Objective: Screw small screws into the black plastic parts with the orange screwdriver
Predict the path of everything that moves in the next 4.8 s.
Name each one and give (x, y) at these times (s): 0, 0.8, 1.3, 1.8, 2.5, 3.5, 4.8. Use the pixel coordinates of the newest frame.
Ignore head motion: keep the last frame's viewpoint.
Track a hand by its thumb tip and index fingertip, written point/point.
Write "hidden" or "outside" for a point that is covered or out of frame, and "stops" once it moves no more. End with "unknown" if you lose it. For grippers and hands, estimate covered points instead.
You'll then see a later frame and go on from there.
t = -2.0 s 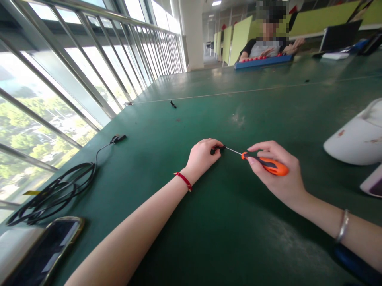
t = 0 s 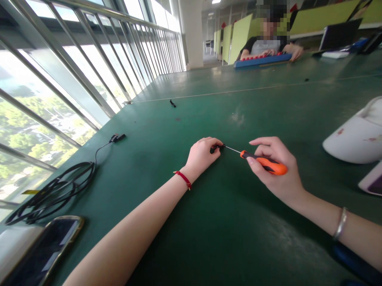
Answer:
orange and black screwdriver: (261, 161) (262, 161) (262, 161) (262, 161) (263, 159) (264, 154) (261, 153)
right hand: (248, 160)/(251, 147) (249, 160)/(253, 144) (246, 160)/(249, 149) (246, 160)/(249, 151) (251, 159)/(256, 142) (251, 157)/(263, 134) (252, 158)/(260, 141)

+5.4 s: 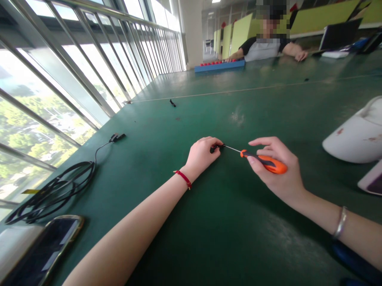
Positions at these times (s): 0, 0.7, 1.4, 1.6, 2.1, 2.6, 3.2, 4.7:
orange and black screwdriver: (261, 160) (261, 151) (262, 161) (261, 150) (261, 151) (262, 154) (260, 162) (261, 161)
right hand: (247, 159)/(251, 147) (252, 158)/(256, 144) (248, 159)/(250, 151) (252, 157)/(256, 144) (253, 157)/(257, 143) (253, 158)/(259, 140) (248, 161)/(252, 143) (248, 158)/(251, 152)

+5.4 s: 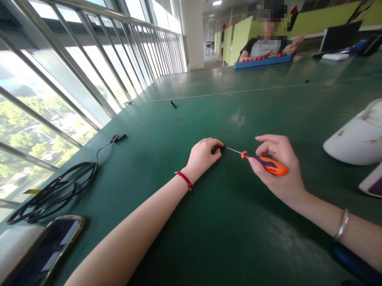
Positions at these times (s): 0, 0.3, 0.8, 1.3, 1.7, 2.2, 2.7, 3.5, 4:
orange and black screwdriver: (263, 162) (262, 152) (263, 155) (264, 159) (263, 155) (262, 161) (262, 162) (260, 158) (264, 161)
right hand: (250, 160)/(255, 143) (253, 158)/(257, 145) (253, 158)/(261, 142) (253, 157)/(260, 140) (253, 158)/(260, 141) (251, 159)/(257, 142) (249, 161)/(251, 146) (248, 158)/(246, 155) (253, 160)/(252, 160)

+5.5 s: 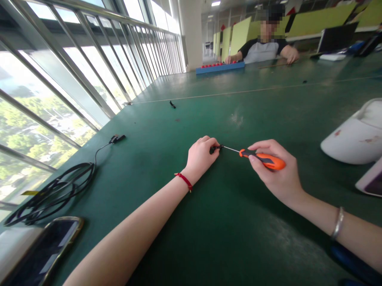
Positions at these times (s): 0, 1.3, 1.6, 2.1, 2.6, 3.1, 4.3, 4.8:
right hand: (250, 157)/(251, 153) (248, 159)/(250, 155) (248, 160)/(256, 141) (248, 161)/(252, 145) (247, 161)/(250, 150) (247, 160)/(250, 154) (248, 159)/(253, 146) (249, 159)/(253, 145)

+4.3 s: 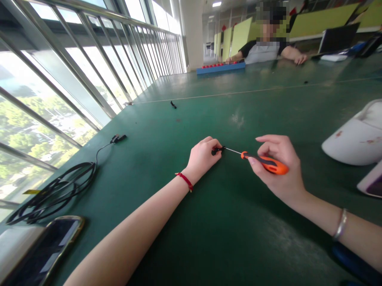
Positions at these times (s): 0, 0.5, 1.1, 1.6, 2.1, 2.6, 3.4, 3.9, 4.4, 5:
right hand: (249, 159)/(254, 146) (250, 160)/(254, 145) (248, 160)/(251, 156) (249, 159)/(251, 152) (249, 160)/(251, 154) (248, 160)/(250, 153) (247, 160)/(249, 151) (247, 160)/(250, 153) (247, 162)/(250, 155) (251, 159)/(255, 147)

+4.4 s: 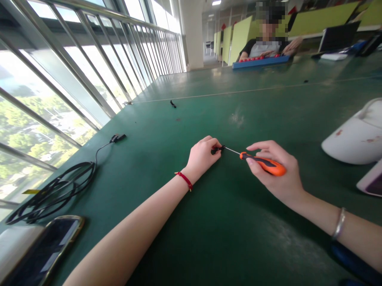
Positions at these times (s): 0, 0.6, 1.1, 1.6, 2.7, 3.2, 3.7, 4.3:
orange and black screwdriver: (261, 162) (260, 154) (261, 153) (263, 161) (260, 153) (263, 160) (263, 161) (261, 154)
right hand: (247, 161)/(250, 154) (251, 158)/(255, 146) (251, 158)/(255, 144) (251, 158)/(254, 144) (252, 159)/(256, 144) (250, 159)/(257, 142) (248, 158)/(252, 149) (251, 158)/(255, 146)

